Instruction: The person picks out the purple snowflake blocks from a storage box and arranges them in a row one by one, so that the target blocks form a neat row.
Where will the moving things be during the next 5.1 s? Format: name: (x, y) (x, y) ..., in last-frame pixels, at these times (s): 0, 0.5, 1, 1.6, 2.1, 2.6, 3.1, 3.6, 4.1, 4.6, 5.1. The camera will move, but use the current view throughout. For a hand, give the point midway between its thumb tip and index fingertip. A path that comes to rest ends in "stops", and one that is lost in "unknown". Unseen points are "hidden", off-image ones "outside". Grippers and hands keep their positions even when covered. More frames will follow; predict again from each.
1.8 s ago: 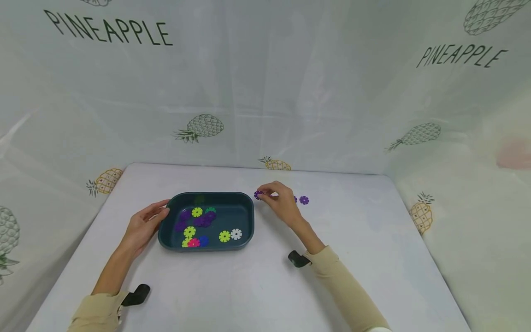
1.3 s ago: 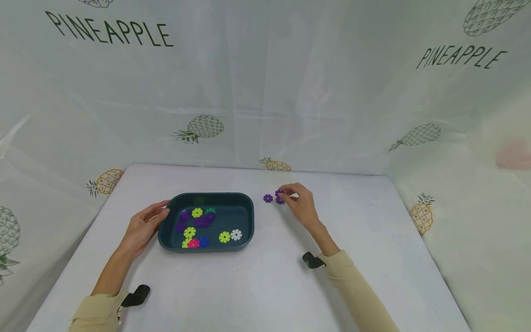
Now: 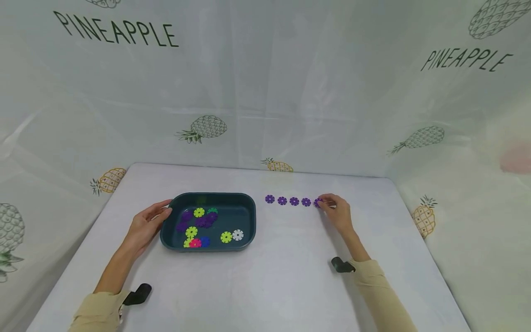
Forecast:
purple snowflake block: (212, 217) (212, 217) (212, 217) (212, 217) (212, 217) (212, 217) (212, 217) (212, 217) (213, 216) (219, 214) (226, 209)
right hand: (323, 202) (322, 201) (315, 197) (292, 191) (265, 190) (236, 196) (218, 203) (206, 209) (206, 216) (214, 218) (221, 214)

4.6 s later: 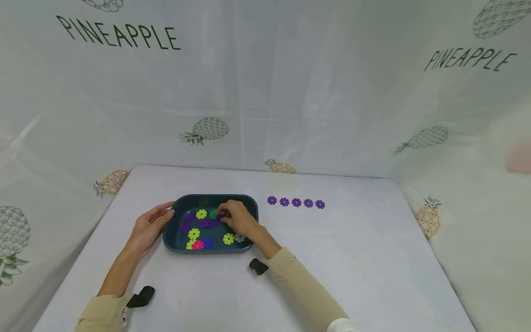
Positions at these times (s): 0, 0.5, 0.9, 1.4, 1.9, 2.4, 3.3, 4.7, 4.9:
purple snowflake block: (222, 216) (229, 211) (241, 202) (260, 195) (283, 196) (306, 196) (331, 204) hidden hidden
right hand: (217, 219) (224, 216) (237, 205) (259, 196) (284, 196) (308, 197) (336, 203) (317, 195) (310, 194)

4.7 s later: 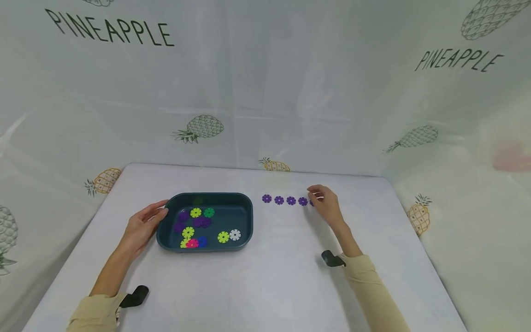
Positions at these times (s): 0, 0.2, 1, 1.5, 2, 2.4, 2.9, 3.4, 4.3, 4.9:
purple snowflake block: (197, 222) (197, 222) (197, 222) (197, 222) (197, 222) (197, 222) (197, 222) (198, 220) (218, 213) (236, 198)
right hand: (311, 194) (304, 192) (265, 186) (238, 191) (218, 198) (204, 204) (195, 212) (191, 222) (212, 216) (232, 201)

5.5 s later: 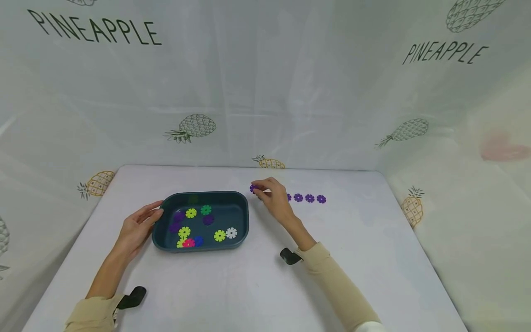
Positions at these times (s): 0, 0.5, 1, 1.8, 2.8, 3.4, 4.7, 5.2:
purple snowflake block: (253, 188) (274, 187) (293, 190) (323, 195) (333, 200) hidden (332, 200) (332, 200)
right hand: (253, 189) (275, 188) (295, 190) (327, 195) (338, 199) (326, 194) (279, 186) (257, 186)

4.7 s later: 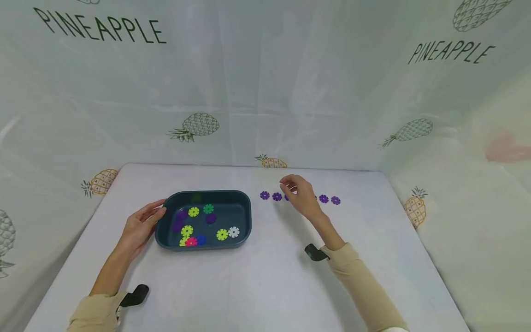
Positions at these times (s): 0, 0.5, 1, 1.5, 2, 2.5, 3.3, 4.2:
purple snowflake block: (211, 218) (211, 218) (211, 218) (211, 218) (211, 218) (210, 218) (213, 218) (221, 213)
right hand: (282, 185) (260, 185) (239, 191) (220, 200) (207, 210) (205, 220) (210, 220) (216, 216)

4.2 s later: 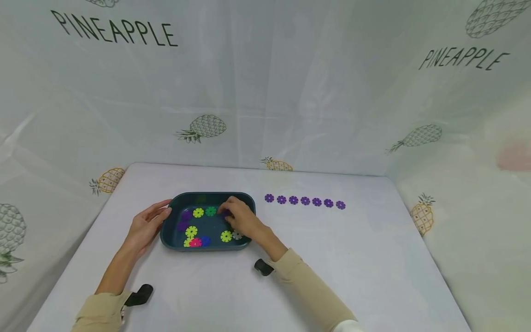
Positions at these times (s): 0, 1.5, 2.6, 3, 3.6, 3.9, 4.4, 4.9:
purple snowflake block: (226, 214) (278, 193) (326, 195) (341, 199) (352, 204) stops
right hand: (221, 217) (279, 193) (330, 197) (346, 200) (358, 204) (358, 204) (354, 202) (341, 197)

